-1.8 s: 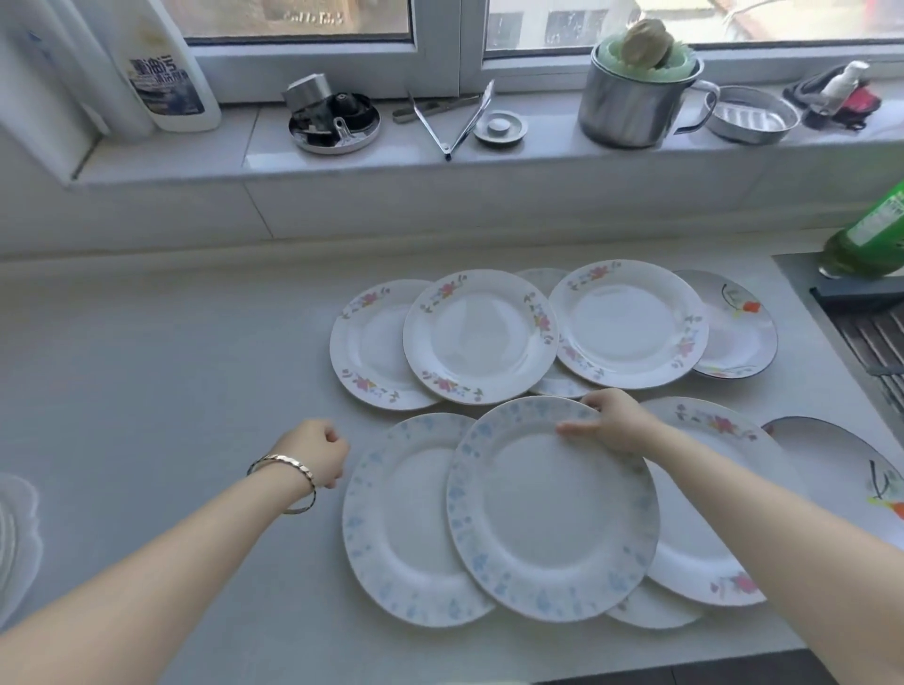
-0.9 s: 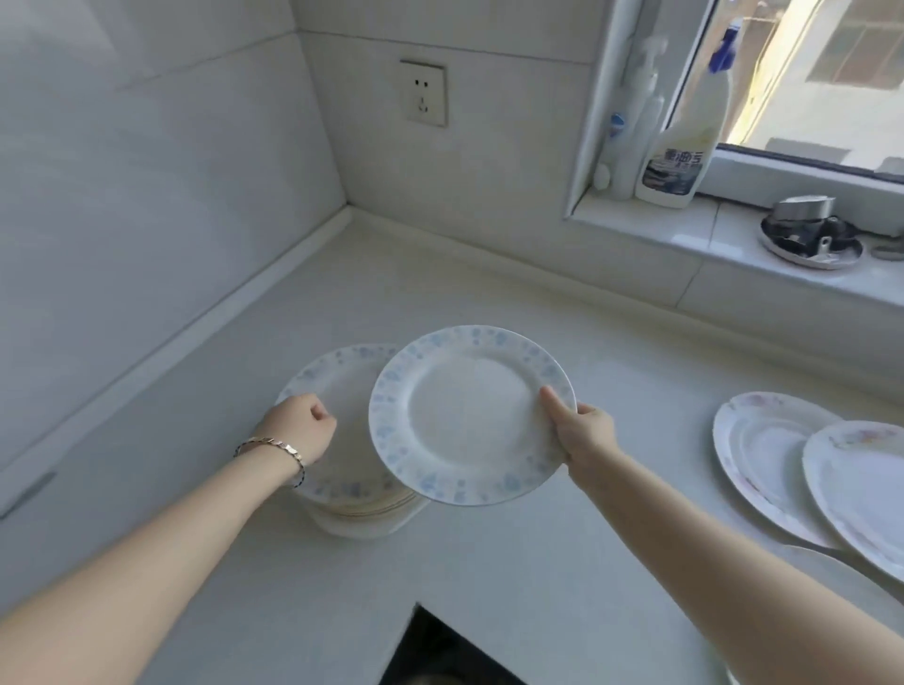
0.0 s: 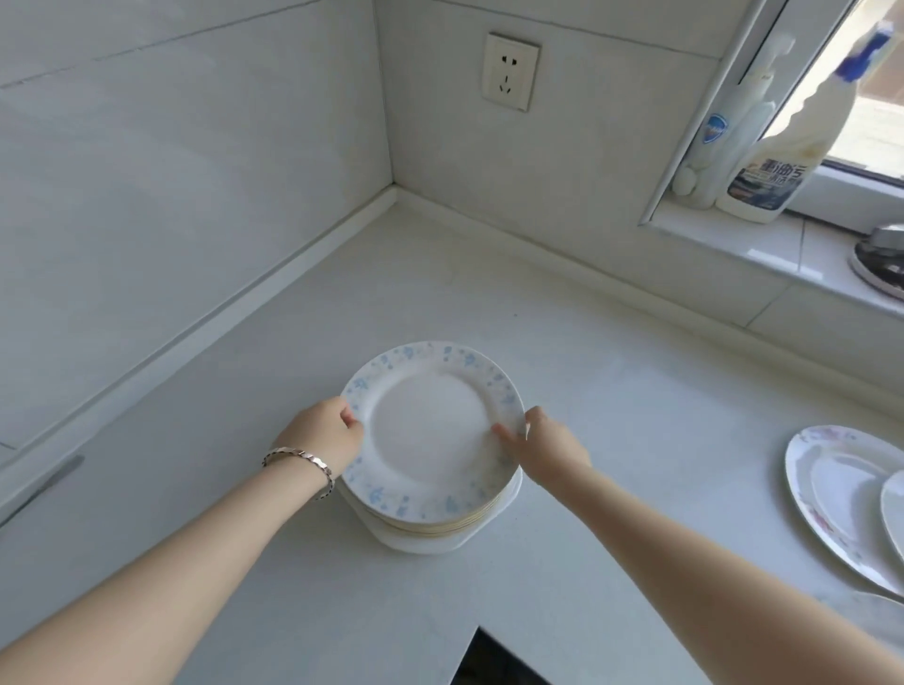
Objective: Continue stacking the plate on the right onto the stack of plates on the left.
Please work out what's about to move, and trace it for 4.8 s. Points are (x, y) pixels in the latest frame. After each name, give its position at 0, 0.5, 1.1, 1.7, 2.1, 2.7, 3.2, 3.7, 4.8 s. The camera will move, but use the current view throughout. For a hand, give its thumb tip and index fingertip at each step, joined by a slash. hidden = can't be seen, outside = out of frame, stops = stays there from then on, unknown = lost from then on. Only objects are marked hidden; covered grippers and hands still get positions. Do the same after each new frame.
large blue-patterned plate: (431, 431) (415, 418) (415, 418) (415, 418) (415, 418) (415, 418) hidden hidden hidden
small pink-flowered plate: (896, 516) (896, 516) outside (879, 486) (600, 421) (448, 423) (426, 428) (413, 426) (413, 426)
large blue-patterned plate: (869, 624) (869, 624) (869, 624) (869, 624) (869, 624) (869, 624) (869, 624) (869, 624) (771, 520)
left hand: (347, 419)/(350, 431) (623, 458)/(631, 472) (768, 534)/(775, 547) (689, 485)/(699, 500) (465, 438)/(470, 456) (359, 426)/(360, 441) (377, 428)/(381, 441) (621, 520)/(631, 530) (693, 490)/(718, 513)
right hand: (498, 419)/(526, 424) (776, 546)/(765, 553) outside outside (698, 469)/(698, 466) (516, 447)/(529, 439) (497, 433)/(516, 420) (742, 524)/(723, 518) outside

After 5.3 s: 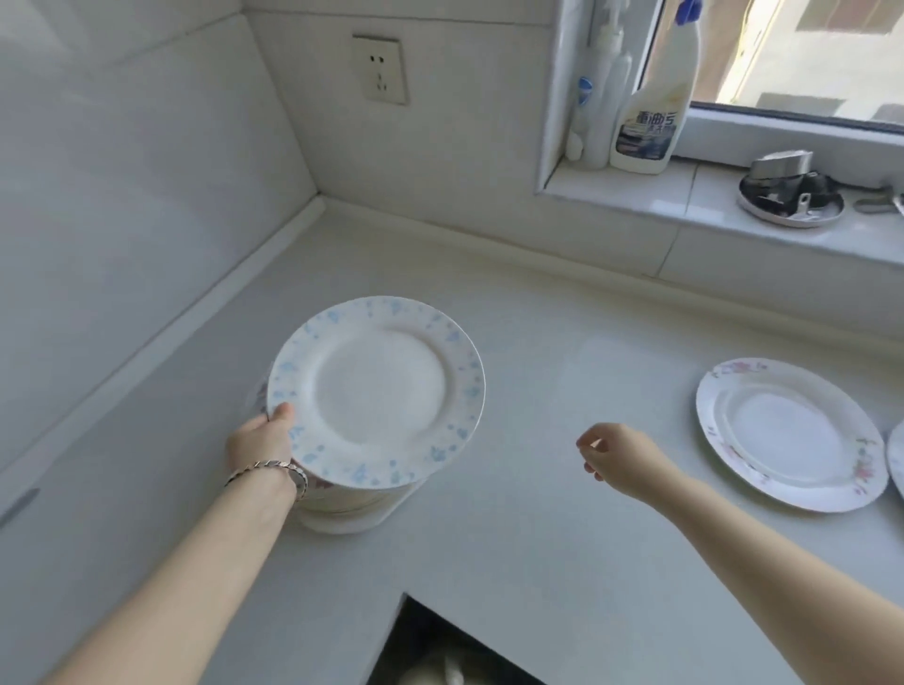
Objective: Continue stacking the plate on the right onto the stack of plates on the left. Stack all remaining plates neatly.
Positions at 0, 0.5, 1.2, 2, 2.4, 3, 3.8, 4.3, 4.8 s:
large blue-patterned plate: (376, 391) (306, 400) (319, 406) hidden hidden (350, 409) hidden hidden hidden
small pink-flowered plate: (790, 434) (790, 434) (790, 434) (767, 436) (743, 427) (519, 346) (342, 406) (353, 410) (309, 399)
left hand: (284, 403)/(294, 414) (254, 414)/(254, 437) (270, 417)/(250, 434) (743, 455)/(745, 465) (730, 426)/(742, 426) (481, 378)/(486, 378) (275, 451)/(274, 465) (289, 418)/(274, 446) (603, 432)/(596, 446)
right hand: (586, 446)/(574, 451) (520, 434)/(511, 442) (521, 453)/(516, 458) (847, 538)/(825, 538) (868, 530)/(841, 528) (695, 457)/(678, 459) (506, 436)/(500, 447) (499, 435)/(496, 445) (704, 504)/(690, 507)

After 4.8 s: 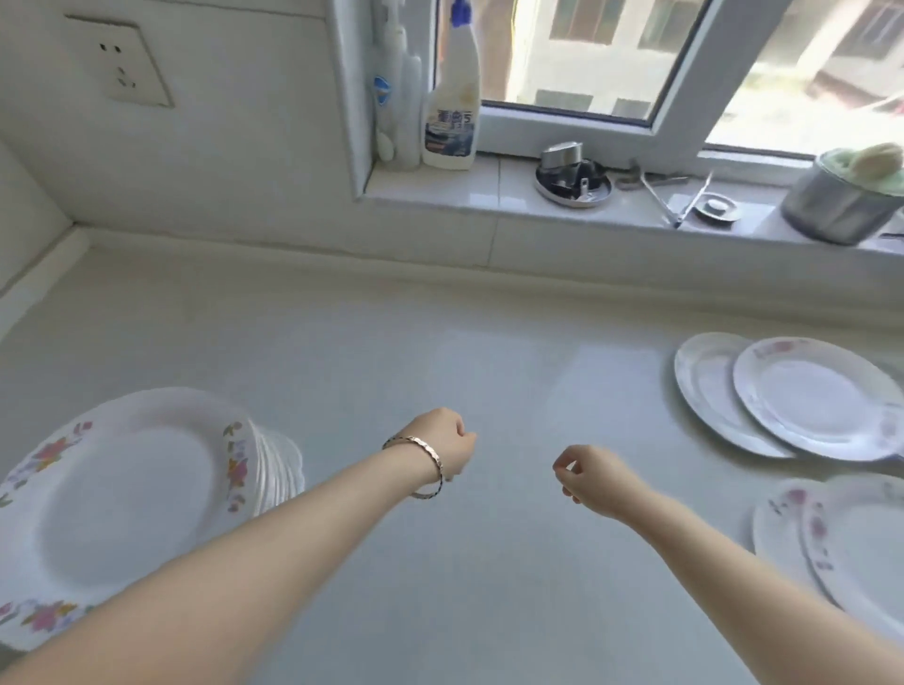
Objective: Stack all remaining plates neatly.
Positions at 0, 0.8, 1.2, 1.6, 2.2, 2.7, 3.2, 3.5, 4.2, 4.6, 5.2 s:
small pink-flowered plate: (821, 398) (832, 395) (829, 394) (737, 377) (301, 442) (118, 513) (93, 524) (116, 513) (107, 518) stops
large pink-flowered plate: (869, 555) (869, 555) (869, 555) (869, 555) (869, 555) (869, 555) (869, 555) (869, 555) (869, 555) (869, 555) (902, 578)
left hand: (464, 434)/(460, 452) (724, 442)/(743, 450) (687, 434)/(703, 442) (570, 434)/(583, 445) (86, 553)/(90, 575) outside outside outside (74, 478)/(74, 499) (458, 438)/(461, 454) (685, 468)/(695, 479)
right hand: (561, 469)/(552, 475) (886, 439)/(891, 452) (865, 428)/(852, 423) (777, 402)/(784, 391) (389, 434)/(381, 428) (232, 475)/(235, 471) (215, 473)/(256, 451) (172, 434)/(205, 397) (238, 389)/(263, 379) (565, 450)/(557, 447) (861, 508)/(886, 486)

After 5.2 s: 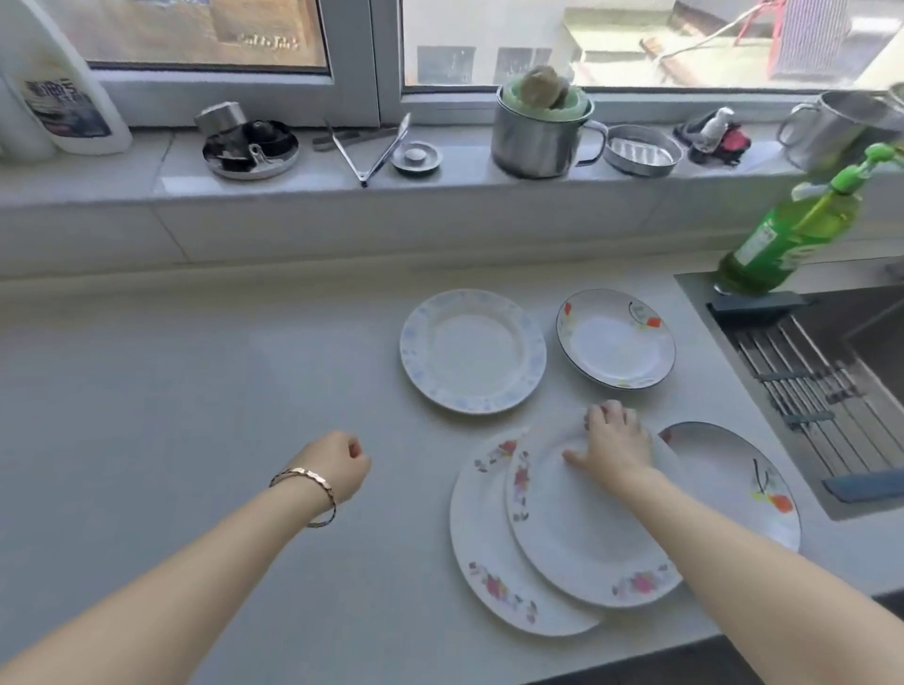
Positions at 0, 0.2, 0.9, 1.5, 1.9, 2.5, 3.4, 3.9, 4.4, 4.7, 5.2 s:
large pink-flowered plate: (597, 508) (603, 507) (439, 467) outside outside outside hidden hidden hidden hidden hidden
large pink-flowered plate: (494, 544) (494, 544) (494, 544) (494, 544) (494, 544) (494, 544) (494, 544) (549, 525) (465, 470) (222, 454) outside
left hand: (353, 457)/(355, 469) (340, 458)/(345, 469) (218, 471)/(225, 485) outside outside outside (274, 502)/(270, 518) (468, 474)/(475, 498) (357, 422)/(376, 445) (60, 462)/(97, 465) outside
right hand: (561, 449)/(590, 420) (566, 444)/(605, 413) (470, 387)/(499, 395) outside outside outside (425, 493)/(439, 479) (597, 457)/(589, 458) (561, 420)/(546, 427) (419, 408)/(402, 409) (24, 479)/(28, 485)

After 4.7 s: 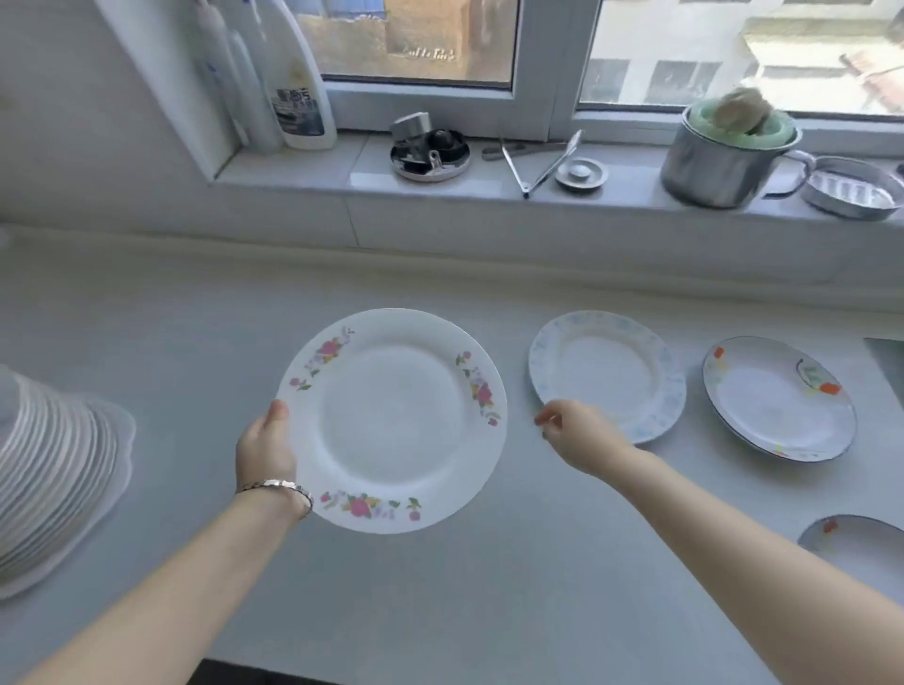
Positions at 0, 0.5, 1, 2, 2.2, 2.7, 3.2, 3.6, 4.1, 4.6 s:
large pink-flowered plate: (390, 419) outside outside outside outside stops
small blue-patterned plate: (606, 376) (606, 376) (606, 376) (606, 376) (606, 376) (606, 376) (605, 384) (604, 375) (412, 362) (24, 398)
left hand: (278, 394)/(298, 403) outside outside outside (26, 422)/(16, 438) (373, 401)/(369, 409) (475, 386)/(478, 396) (438, 391)/(446, 397) (201, 385)/(207, 390) outside
right hand: (554, 422)/(534, 419) (241, 399)/(239, 405) (153, 400)/(151, 411) (159, 427)/(168, 431) (218, 433)/(223, 438) (512, 446)/(511, 447) (660, 408)/(671, 431) (657, 399)/(661, 396) (472, 363)/(470, 351) (86, 380)/(91, 368)

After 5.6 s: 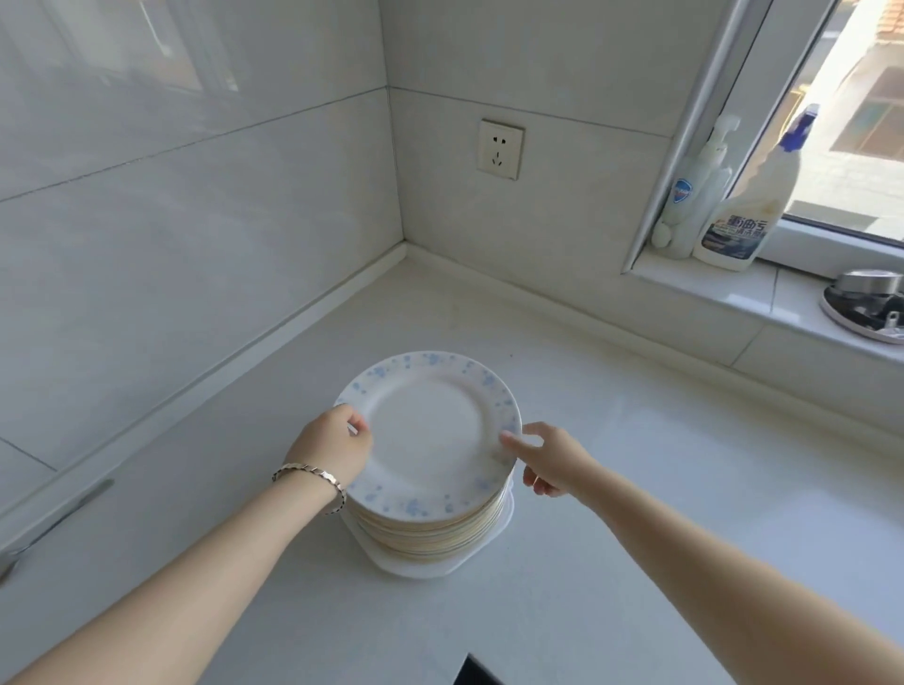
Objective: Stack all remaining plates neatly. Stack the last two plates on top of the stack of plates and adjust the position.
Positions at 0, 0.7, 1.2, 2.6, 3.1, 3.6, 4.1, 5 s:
small blue-patterned plate: (427, 435) hidden hidden (463, 481) (463, 481) (463, 481) (463, 481) hidden
dark-rimmed plate with orange flowers: outside outside outside (732, 507) (426, 396) (421, 418) (423, 415) hidden
left hand: (357, 427)/(365, 436) outside outside (649, 529)/(677, 549) (367, 441)/(382, 445) (364, 459)/(376, 463) (370, 431)/(349, 471) outside
right hand: (502, 432)/(518, 433) outside outside (864, 569)/(839, 568) (602, 448)/(591, 454) (589, 458)/(583, 466) (589, 474)/(581, 480) outside

